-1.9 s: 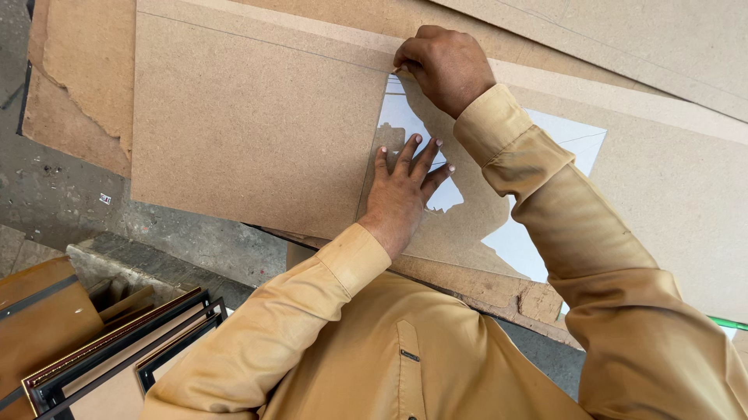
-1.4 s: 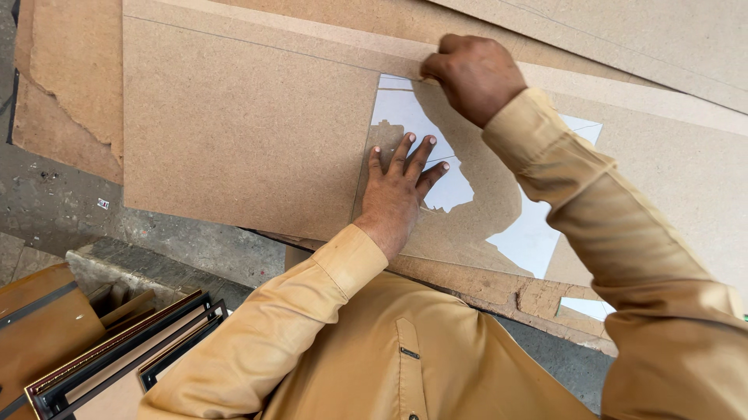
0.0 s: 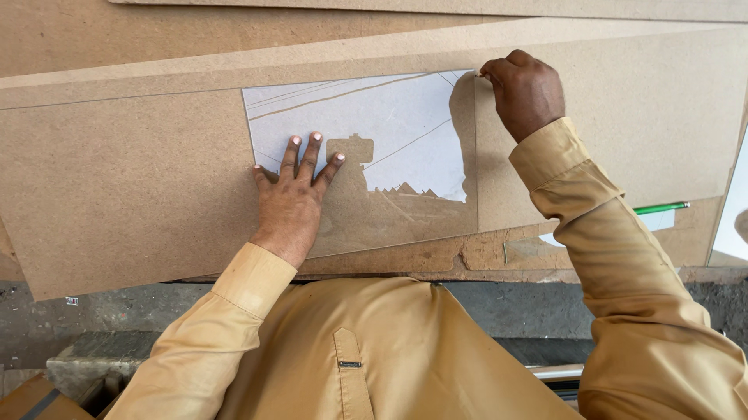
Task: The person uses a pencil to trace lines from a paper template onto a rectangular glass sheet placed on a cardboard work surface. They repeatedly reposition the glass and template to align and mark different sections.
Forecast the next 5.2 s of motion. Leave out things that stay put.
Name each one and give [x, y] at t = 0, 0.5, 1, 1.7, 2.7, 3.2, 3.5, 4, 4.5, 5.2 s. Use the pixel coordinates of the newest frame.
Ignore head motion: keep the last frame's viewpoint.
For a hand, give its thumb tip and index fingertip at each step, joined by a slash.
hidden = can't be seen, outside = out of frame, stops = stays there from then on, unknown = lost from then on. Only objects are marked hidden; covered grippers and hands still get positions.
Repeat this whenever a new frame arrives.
rectangular glass sheet: [366, 166] [366, 166] [366, 166] [366, 166] [366, 166] [233, 139] [365, 146] [456, 146] [444, 140] [447, 141]
short pencil: [482, 76] [500, 251] [511, 203] [436, 205] [465, 220] [350, 217] [409, 191] [486, 183] [474, 184] [483, 186]
long brown fibreboard strip with pencil lines: [409, 152] [409, 152] [409, 152] [399, 148] [296, 137] [265, 135] stops
left hand: [309, 201]/[341, 156] [309, 199]/[338, 156] [307, 218]/[335, 153] [239, 223]/[189, 177] [88, 190]/[40, 134] [204, 171]/[151, 109] [333, 176]/[293, 124] [383, 199]/[379, 144] [360, 189]/[346, 134] [344, 179]/[348, 136]
right hand: [490, 73]/[488, 72] [512, 250]/[504, 244] [513, 212]/[511, 200] [419, 227]/[445, 177] [464, 217]/[467, 212] [352, 208]/[340, 176] [414, 186]/[419, 153] [493, 173]/[501, 141] [480, 173]/[485, 144] [484, 173]/[488, 145]

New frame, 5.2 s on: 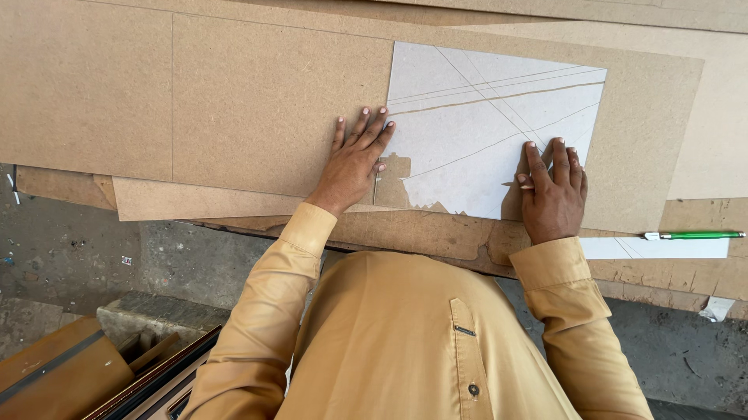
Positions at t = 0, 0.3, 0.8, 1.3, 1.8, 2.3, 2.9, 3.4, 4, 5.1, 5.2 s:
short pencil: [520, 186] [521, 185] [521, 185] [520, 185] [520, 186] [539, 190] [571, 247] [563, 255] stops
right hand: [523, 172]/[529, 145] [524, 171]/[530, 145] [522, 172]/[529, 145] [523, 171]/[530, 145] [522, 172]/[530, 146] [549, 176]/[549, 152] [569, 230]/[567, 205] [568, 229]/[567, 208] stops

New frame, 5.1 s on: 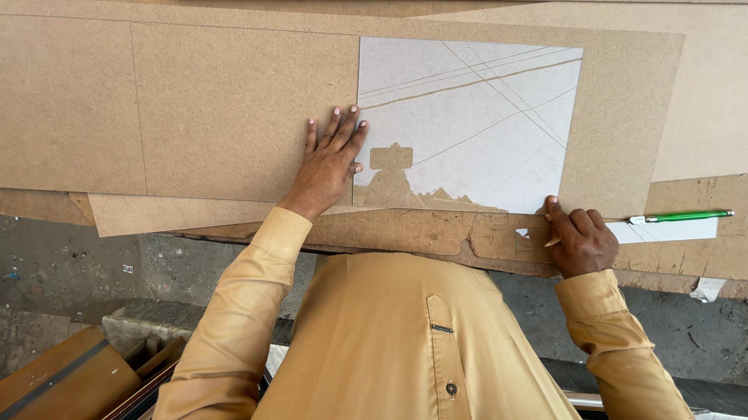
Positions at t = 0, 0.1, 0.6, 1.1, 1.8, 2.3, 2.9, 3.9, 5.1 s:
left hand: [361, 165]/[368, 124] [361, 165]/[368, 124] [377, 159]/[366, 133] [390, 169]/[369, 145] [386, 169]/[366, 128] [367, 216]/[372, 181] [363, 209]/[369, 182] [362, 209]/[368, 183] [432, 161]/[460, 132]

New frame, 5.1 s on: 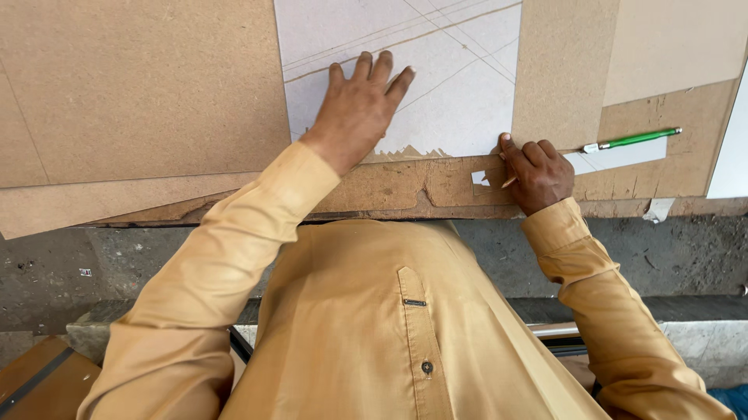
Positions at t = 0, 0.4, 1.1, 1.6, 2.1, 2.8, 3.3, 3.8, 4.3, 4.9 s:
short pencil: [510, 182] [510, 183] outside outside outside outside outside outside [514, 130] [482, 116]
left hand: [377, 107]/[403, 70] [378, 120]/[421, 62] [400, 114]/[420, 71] [409, 122]/[427, 77] [407, 127]/[428, 73] [389, 125]/[422, 70] [377, 128]/[414, 82] [372, 129]/[412, 82] [371, 127]/[411, 80] [364, 110]/[387, 71]
right hand: [505, 154]/[504, 135] [506, 158]/[504, 136] outside outside outside outside outside outside [515, 128]/[517, 129] [495, 131]/[491, 103]

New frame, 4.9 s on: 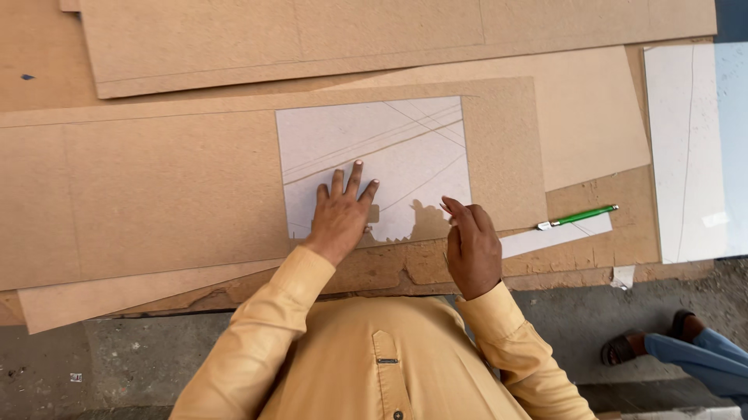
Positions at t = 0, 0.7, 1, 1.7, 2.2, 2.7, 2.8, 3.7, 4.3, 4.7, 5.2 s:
rectangular glass sheet: [376, 173] [376, 175] [374, 181] [319, 206] [79, 258] [86, 250] [95, 250] [201, 245] [235, 218] [149, 215] [116, 223]
short pencil: [446, 209] [462, 202] [470, 203] [522, 181] [561, 164] [603, 124] [641, 91] [464, 153] [365, 188] [271, 205] hidden
long brown fibreboard strip with pencil lines: [220, 184] [220, 184] [220, 184] [220, 184] [219, 177] [198, 173] [181, 157] [324, 42] stops
left hand: [354, 207]/[371, 177] [307, 211]/[277, 196] [282, 201]/[277, 199] [203, 245]/[222, 228] [29, 376]/[36, 363] [88, 369]/[92, 354] [99, 371]/[103, 354] [152, 355]/[161, 326] [155, 266]/[176, 249] [72, 245]/[69, 241] [91, 334]/[72, 295]
right hand: [459, 220]/[452, 199] [465, 206]/[475, 191] [477, 191]/[466, 198] [497, 184]/[485, 184] [554, 154]/[557, 168] [583, 118]/[567, 123] [616, 80]/[599, 84] outside [345, 188]/[339, 180] [264, 205]/[262, 190] [235, 277]/[205, 254]

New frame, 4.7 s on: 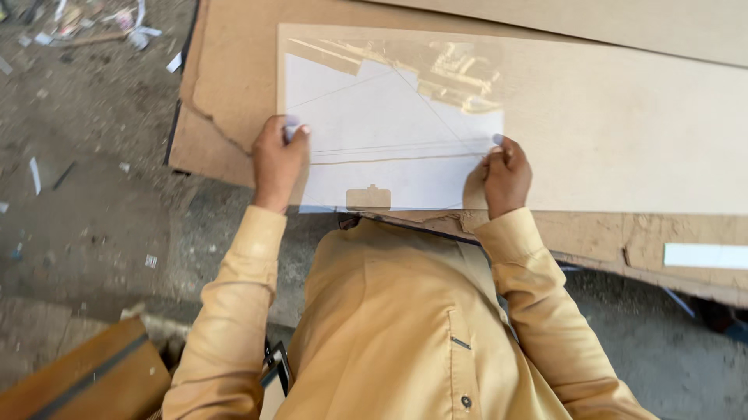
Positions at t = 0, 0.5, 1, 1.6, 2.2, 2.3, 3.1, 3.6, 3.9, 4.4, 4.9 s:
rectangular glass sheet: [392, 123] [365, 121] [358, 122] [382, 120] [381, 124] [381, 126] [381, 129] [380, 131] [380, 136] stops
short pencil: [505, 149] hidden hidden [452, 223] [453, 225] [454, 225] [449, 232] stops
left hand: [307, 131]/[300, 125] [292, 224]/[286, 180] [295, 193]/[300, 163] [278, 209]/[281, 172] [280, 207]/[284, 174] [280, 208]/[284, 175] stops
right hand: [499, 147]/[498, 132] [444, 211]/[428, 178] [449, 204]/[435, 173] [446, 206]/[438, 182] [444, 204]/[439, 185] [444, 204]/[439, 185] [442, 207]/[437, 189] [441, 207]/[439, 190] [439, 205]/[437, 189] [445, 205]/[439, 190] [458, 207]/[442, 191]

